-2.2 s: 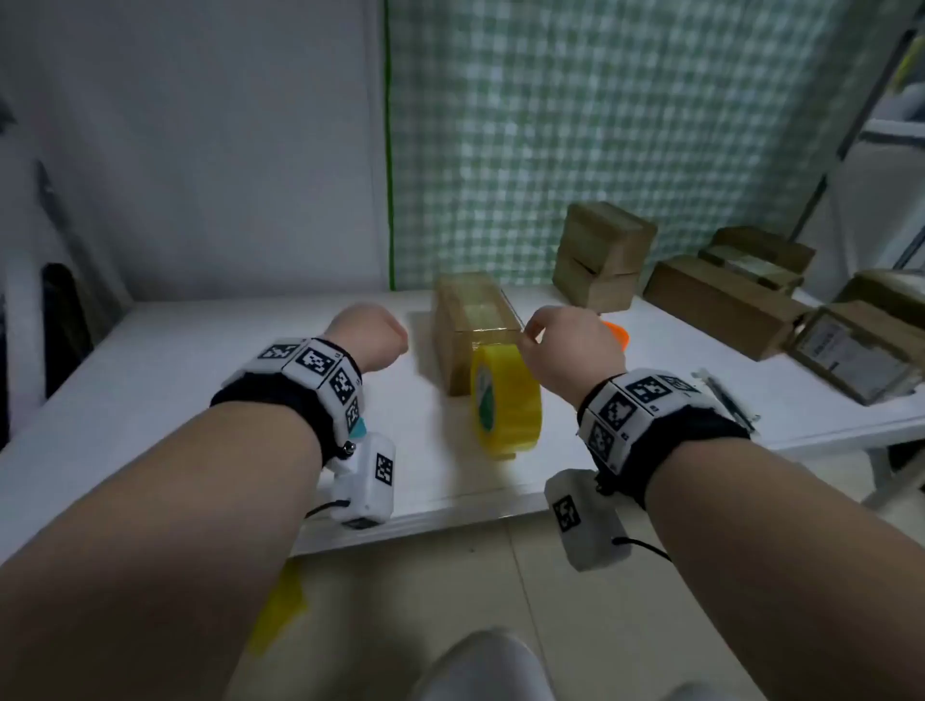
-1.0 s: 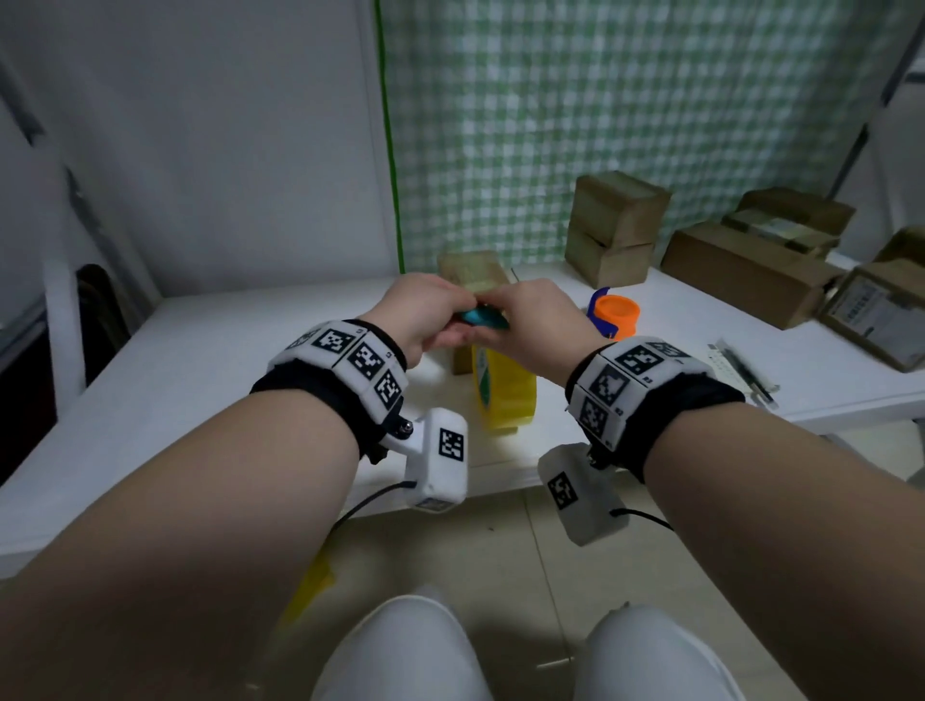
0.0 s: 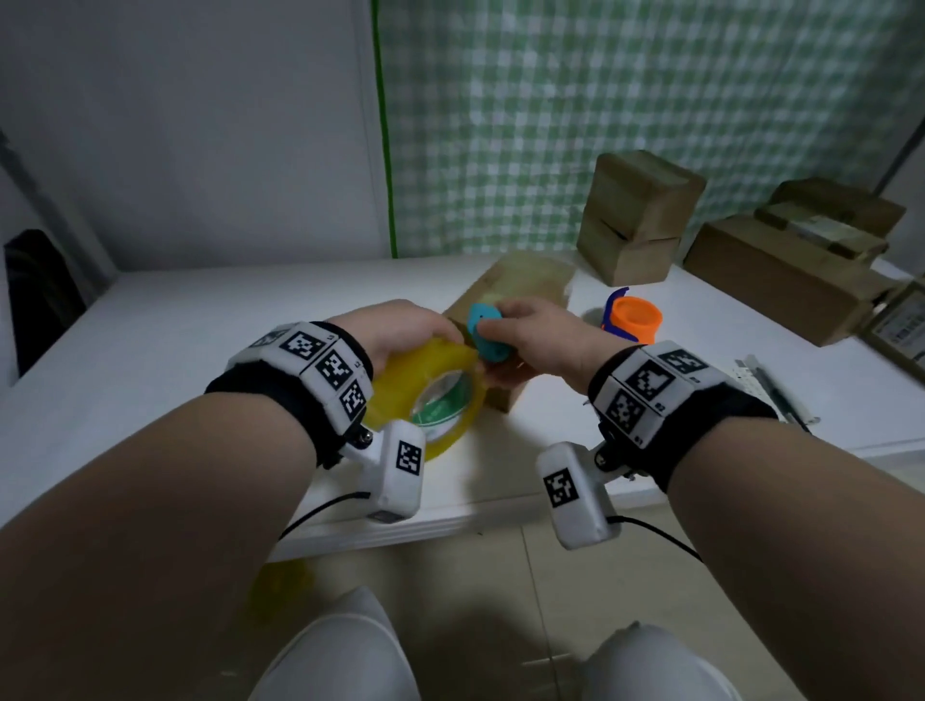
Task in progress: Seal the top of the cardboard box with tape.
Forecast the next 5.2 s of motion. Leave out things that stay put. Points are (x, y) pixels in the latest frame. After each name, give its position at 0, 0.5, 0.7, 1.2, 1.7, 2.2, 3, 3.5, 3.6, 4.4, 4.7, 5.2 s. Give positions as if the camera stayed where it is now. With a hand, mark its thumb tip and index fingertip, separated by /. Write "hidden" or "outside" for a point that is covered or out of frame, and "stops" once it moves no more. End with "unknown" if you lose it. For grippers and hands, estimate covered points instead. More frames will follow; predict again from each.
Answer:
yellow tape roll: (428, 399) (409, 410) (390, 417) (391, 422) (389, 424) (386, 424) (385, 429) stops
small cardboard box: (517, 304) (513, 353) (500, 357) (461, 375) stops
small teal cutter: (487, 331) (476, 291) (469, 292) (487, 278) (455, 311) (457, 340) (437, 331) (433, 343) (432, 346) (432, 359) (433, 360) (437, 321)
left hand: (469, 343)/(461, 356) (456, 354)/(444, 365) (442, 368)/(430, 381) (439, 366)/(431, 379) (444, 371)/(429, 381) (434, 366)/(420, 372) (433, 370)/(417, 373) (432, 371)/(420, 371) (431, 371)/(422, 372) stops
right hand: (477, 324)/(471, 328) (454, 323)/(451, 318) (455, 322)/(443, 315) (497, 285)/(488, 229) (452, 306)/(444, 300) (452, 337)/(446, 336) (437, 332)/(424, 326) (431, 346)/(424, 337) (433, 345)/(425, 340) (424, 361)/(423, 354) (418, 369)/(426, 360) (432, 334)/(430, 331)

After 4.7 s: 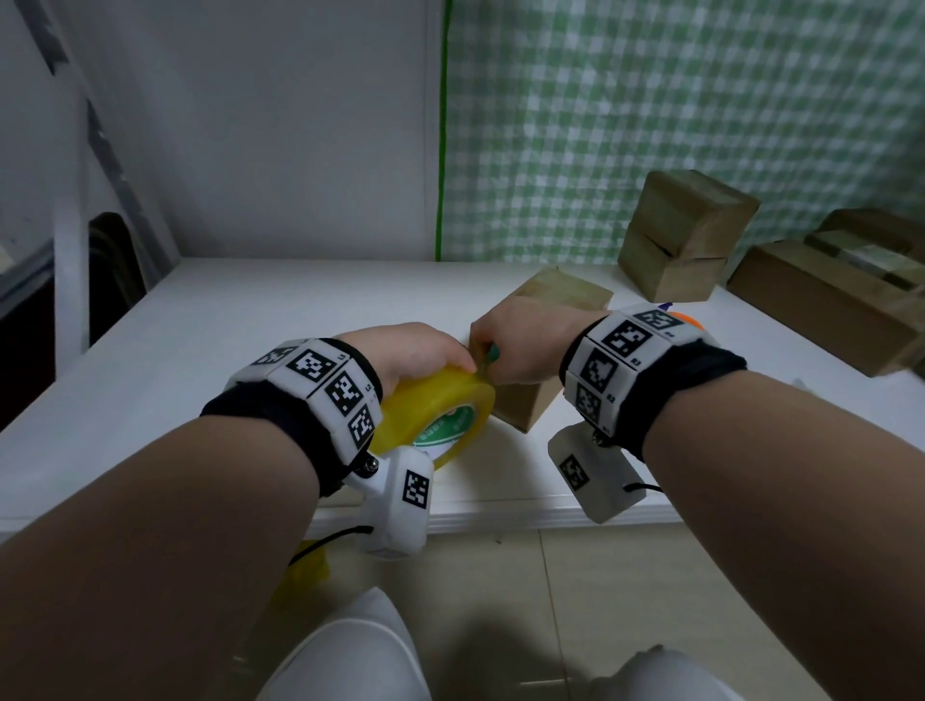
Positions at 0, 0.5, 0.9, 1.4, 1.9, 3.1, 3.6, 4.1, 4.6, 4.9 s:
yellow tape roll: (437, 415) (433, 415) (432, 419) (435, 420) (438, 421) (432, 418) (405, 403) (407, 438) hidden hidden
small cardboard box: (538, 361) (538, 361) (538, 361) (538, 361) (538, 361) (538, 361) (538, 361) (540, 354) (563, 341) (546, 355)
small teal cutter: (491, 353) (502, 313) (501, 341) (495, 353) hidden (496, 346) (509, 373) (541, 295) (594, 319) (595, 332)
left hand: (480, 364)/(469, 366) (479, 361)/(466, 366) (480, 364)/(468, 368) (480, 365)/(466, 370) (481, 368)/(474, 375) (475, 362)/(464, 368) (448, 359)/(436, 364) (409, 398)/(404, 385) (507, 342)/(525, 307) (516, 343)/(525, 322)
right hand: (471, 362)/(476, 355) (488, 329)/(486, 326) (490, 360)/(486, 354) (490, 358)/(478, 360) (485, 366)/(486, 368) (486, 361)/(484, 360) (512, 373)/(513, 376) (537, 293)/(516, 290) (611, 328)/(581, 312) (605, 342)/(576, 316)

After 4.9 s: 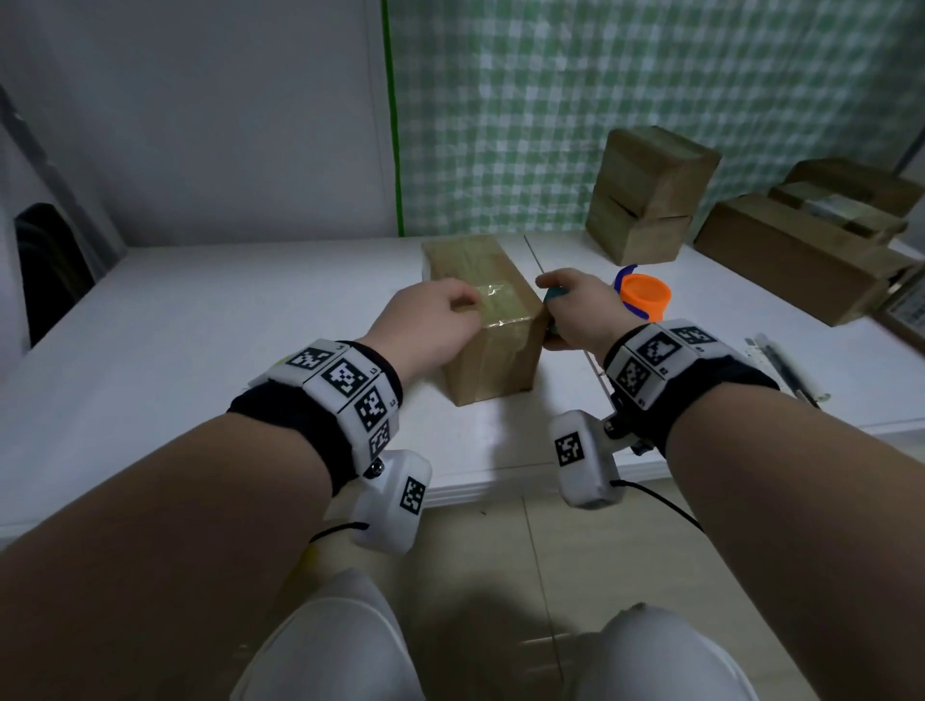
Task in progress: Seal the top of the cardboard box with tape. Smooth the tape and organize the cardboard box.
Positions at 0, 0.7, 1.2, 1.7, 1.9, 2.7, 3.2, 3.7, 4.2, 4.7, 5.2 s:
small cardboard box: (486, 319) (484, 316) (493, 322) (494, 321) (497, 320) (511, 321) (506, 322) (498, 323) (489, 320) (486, 318) (485, 281)
small teal cutter: (555, 296) (565, 383) stops
left hand: (471, 312)/(482, 291) (498, 306)/(477, 285) (503, 324)/(474, 285) (497, 356)/(477, 262) (521, 325)/(474, 252) (534, 319)/(472, 270) (510, 353)/(469, 256) (477, 363)/(461, 261) (465, 365)/(451, 257) (464, 358)/(458, 263) (443, 302)/(445, 248)
right hand: (564, 306)/(536, 281) (526, 300)/(502, 282) (516, 299)/(506, 281) (516, 301)/(504, 283) (517, 301)/(505, 284) (531, 297)/(513, 285) (495, 324)/(507, 289) (499, 352)/(511, 296) (478, 350)/(475, 278) (474, 345)/(459, 275) (458, 288)/(494, 255)

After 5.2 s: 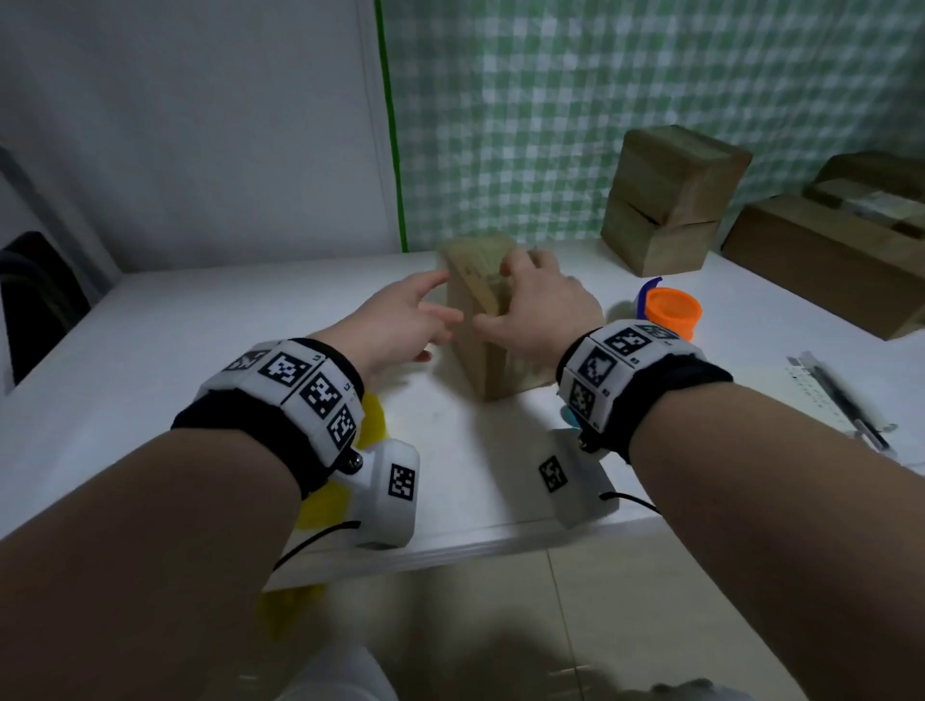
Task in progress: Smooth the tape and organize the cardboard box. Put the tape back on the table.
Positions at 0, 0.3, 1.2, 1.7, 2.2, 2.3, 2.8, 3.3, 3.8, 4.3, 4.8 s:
yellow tape roll: (347, 455) (347, 455) (366, 440) (513, 447) (520, 453) (525, 456) (525, 474) (525, 476) (527, 488) (524, 485) (503, 446)
small cardboard box: (494, 317) (542, 245) (568, 266) stops
small teal cutter: (569, 416) (569, 416) (569, 416) (569, 416) (569, 416) (569, 416) (569, 416) (569, 416) (569, 416) (569, 416) (587, 422)
left hand: (448, 335)/(450, 272) (462, 281)/(469, 248) (411, 414)/(393, 325) (500, 393)/(482, 329) (491, 340)/(492, 343) (496, 341)/(498, 345) (488, 334)/(489, 338) (471, 349)/(495, 351) (503, 363)/(509, 350) (495, 342)/(482, 362) (515, 344)/(498, 322)
right hand: (465, 318)/(504, 278) (532, 265)/(552, 237) (445, 364)/(452, 362) (496, 380)/(502, 328) (500, 365)/(500, 341) (510, 355)/(515, 351) (512, 328)/(512, 341) (527, 345)/(531, 342) (510, 356)/(503, 356) (510, 343)/(521, 362) (588, 391)/(586, 389)

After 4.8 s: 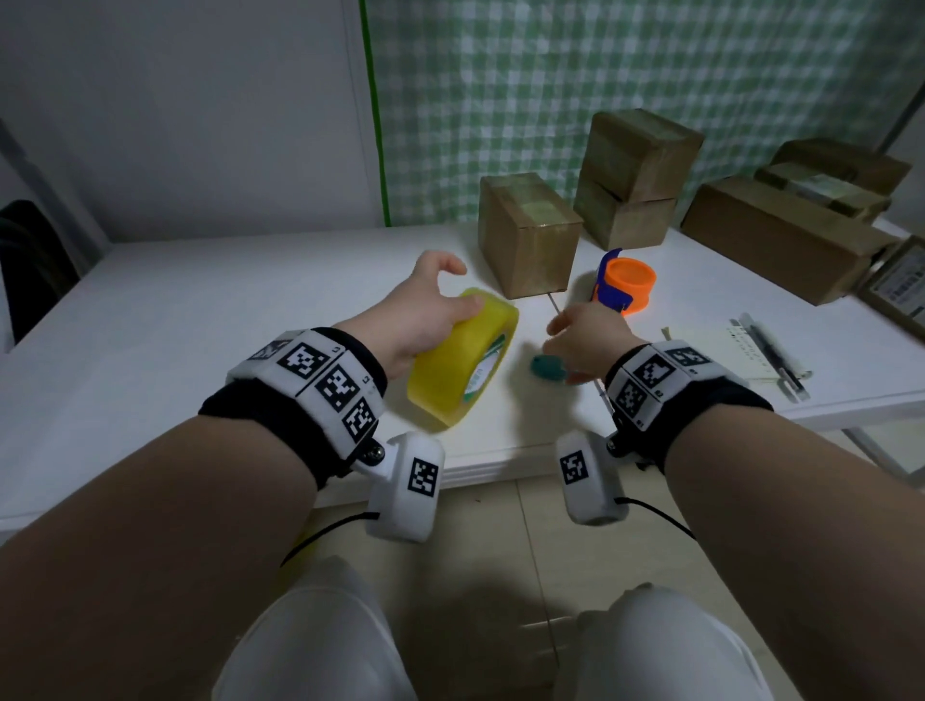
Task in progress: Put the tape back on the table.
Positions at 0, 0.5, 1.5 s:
yellow tape roll: (464, 357) (443, 300) (476, 324)
small teal cutter: (548, 367) (482, 333) (472, 324)
left hand: (481, 291)/(468, 275) (454, 292)/(464, 247) (471, 342)/(437, 311)
right hand: (549, 340)/(548, 340) (499, 341)/(503, 327) (531, 317)/(521, 330)

